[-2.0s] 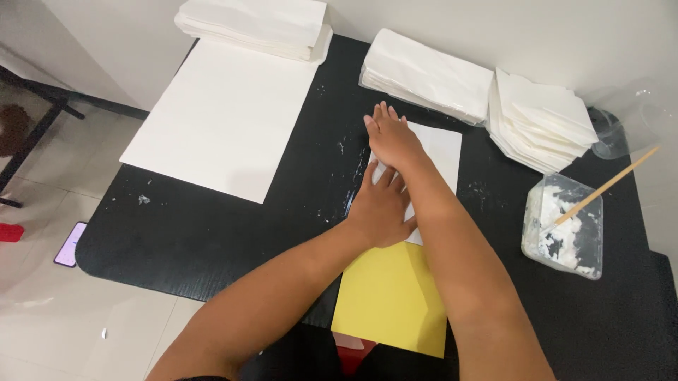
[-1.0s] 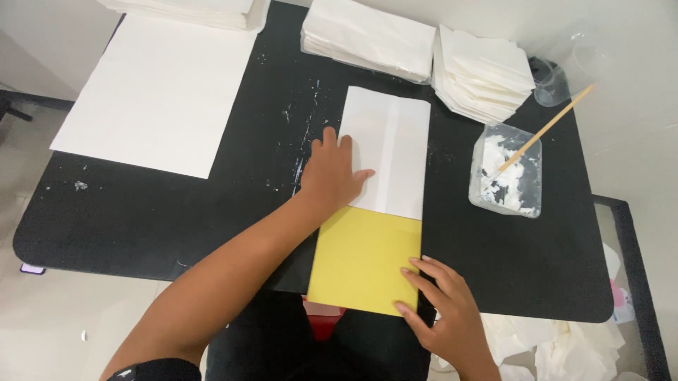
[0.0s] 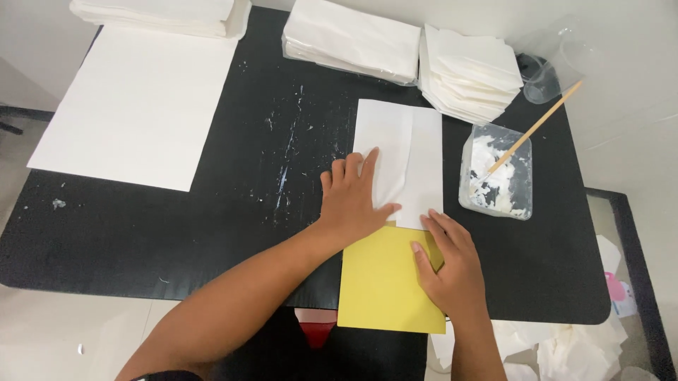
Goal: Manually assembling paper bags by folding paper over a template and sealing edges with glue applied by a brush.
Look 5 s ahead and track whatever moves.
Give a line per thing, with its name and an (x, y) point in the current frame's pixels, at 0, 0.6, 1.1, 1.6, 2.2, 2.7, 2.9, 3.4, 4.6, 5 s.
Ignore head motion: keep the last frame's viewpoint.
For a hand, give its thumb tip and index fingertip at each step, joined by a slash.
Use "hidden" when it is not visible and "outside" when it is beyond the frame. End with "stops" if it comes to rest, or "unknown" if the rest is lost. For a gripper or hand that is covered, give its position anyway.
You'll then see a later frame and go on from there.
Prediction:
white folded paper sheet: (397, 163) (383, 158) (375, 159) stops
long wooden glue brush: (532, 130) (532, 130) (532, 130) (532, 130) (531, 134) (644, 125) (625, 116) (634, 126) (619, 136) (599, 134)
left hand: (398, 205)/(374, 149) (333, 162)/(326, 161) (307, 192)/(302, 153) (395, 242)/(397, 205) (394, 239)/(399, 205) (396, 236)/(405, 200) (396, 236)/(406, 201) (397, 236)/(406, 201) (395, 239)/(400, 205) (395, 239)/(399, 206)
right hand: (415, 246)/(422, 217) (415, 247)/(422, 217) (419, 250)/(422, 220) (421, 212)/(434, 228) (526, 129)/(541, 134) (621, 122)/(614, 119) (593, 120)/(595, 114) (590, 128)/(600, 111) (574, 134)/(575, 127) (565, 135)/(566, 128)

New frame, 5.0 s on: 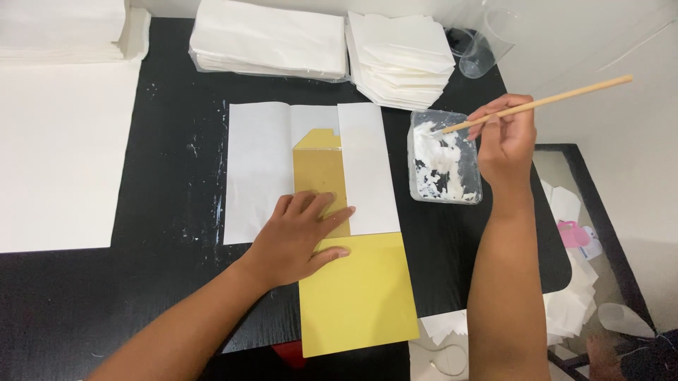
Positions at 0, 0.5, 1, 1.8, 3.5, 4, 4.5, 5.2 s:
long wooden glue brush: (530, 106) (558, 111) (552, 115) (491, 106) (304, 160) (303, 166) (301, 177) (301, 161)
left hand: (347, 253)/(348, 215) (346, 250)/(350, 211) (346, 242)/(348, 211) (361, 216)/(331, 167) (343, 219)/(317, 168) (325, 215)/(307, 177) (265, 203)/(266, 207) (284, 215)/(266, 181)
right hand: (497, 114)/(496, 106) (542, 110)/(552, 101) (542, 114)/(550, 99) (505, 103)/(515, 93) (255, 178)/(255, 163) (254, 180)/(254, 166) (251, 186)/(254, 170) (256, 180)/(260, 159)

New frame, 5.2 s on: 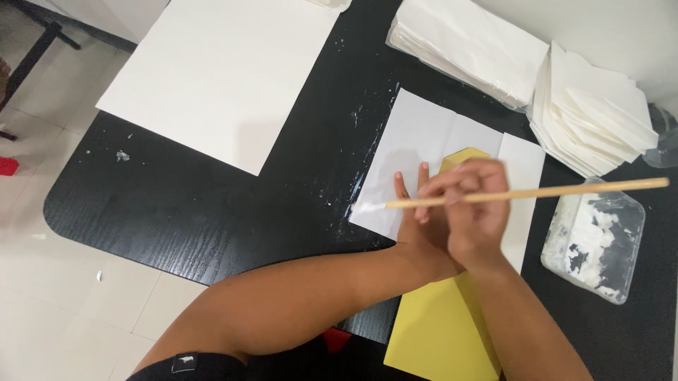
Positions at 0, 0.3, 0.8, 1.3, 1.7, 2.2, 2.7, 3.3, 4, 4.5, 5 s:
long wooden glue brush: (511, 195) (504, 118) (477, 102) (502, 104) (469, 123) (500, 105) (492, 105) (508, 113) (507, 111) (503, 109) (505, 105)
left hand: (421, 223)/(417, 182) (486, 261)/(457, 200) (475, 257)/(459, 199) (475, 258)/(461, 201) (478, 257)/(454, 196) (476, 257)/(462, 200) (475, 260)/(461, 202) (476, 258)/(464, 205) (477, 259)/(467, 200) stops
right hand: (449, 191)/(455, 170) (444, 135)/(450, 121) (421, 126)/(423, 115) (439, 119)/(442, 107) (406, 148)/(407, 138) (437, 120)/(440, 109) (436, 121)/(438, 110) (445, 119)/(451, 105) (447, 123)/(452, 104) (448, 124)/(459, 99) (459, 116)/(464, 96)

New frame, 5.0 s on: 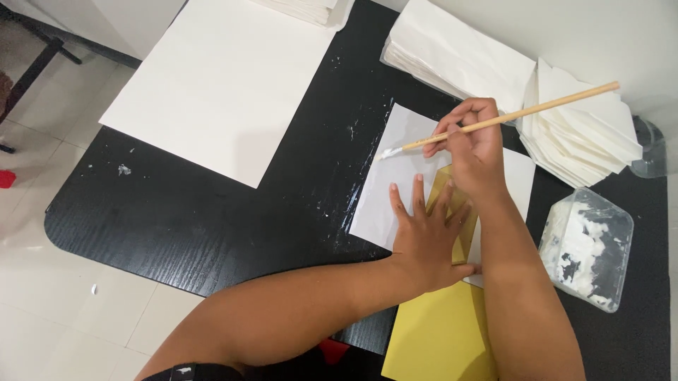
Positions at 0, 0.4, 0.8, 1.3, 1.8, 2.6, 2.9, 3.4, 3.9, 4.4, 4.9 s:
long wooden glue brush: (498, 121) (504, 123) (511, 126) (480, 131) (507, 122) (497, 126) (509, 126) (553, 124) outside outside outside
right hand: (454, 130)/(459, 112) (454, 126)/(460, 108) (463, 121)/(467, 108) (435, 146)/(431, 133) (458, 121)/(462, 107) (451, 128)/(453, 118) (462, 122)/(466, 108) (472, 137)/(471, 125) outside outside outside

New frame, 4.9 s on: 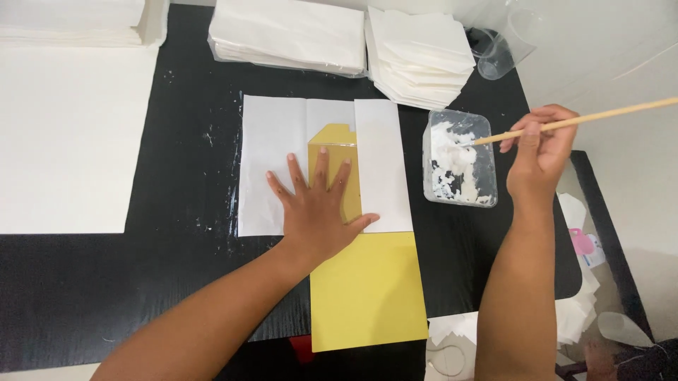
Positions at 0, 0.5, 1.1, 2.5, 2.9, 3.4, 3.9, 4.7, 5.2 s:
long wooden glue brush: (567, 123) (566, 117) (548, 131) (304, 44) (306, 46) (307, 45) (310, 44) (294, 51) (305, 45)
right hand: (530, 120)/(531, 115) (527, 120)/(527, 116) (549, 122)/(549, 121) (268, 73)/(271, 56) (272, 69)/(278, 53) (272, 69)/(274, 54) (270, 60)/(276, 49) (262, 83)/(264, 65) (264, 71)/(270, 57)

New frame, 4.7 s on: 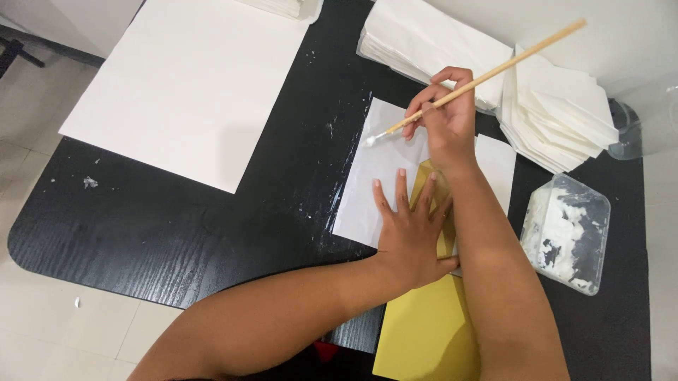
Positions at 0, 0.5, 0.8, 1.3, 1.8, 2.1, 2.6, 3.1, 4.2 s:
long wooden glue brush: (475, 83) (489, 81) (461, 84) (490, 76) (492, 76) (494, 80) (489, 78) (485, 91) (480, 72)
right hand: (423, 101)/(435, 86) (431, 91)/(444, 80) (418, 108)/(427, 85) (439, 81)/(447, 72) (444, 80)/(454, 72) (443, 79)/(453, 75) (437, 82)/(447, 78) (432, 92)/(443, 83) (429, 93)/(435, 69)

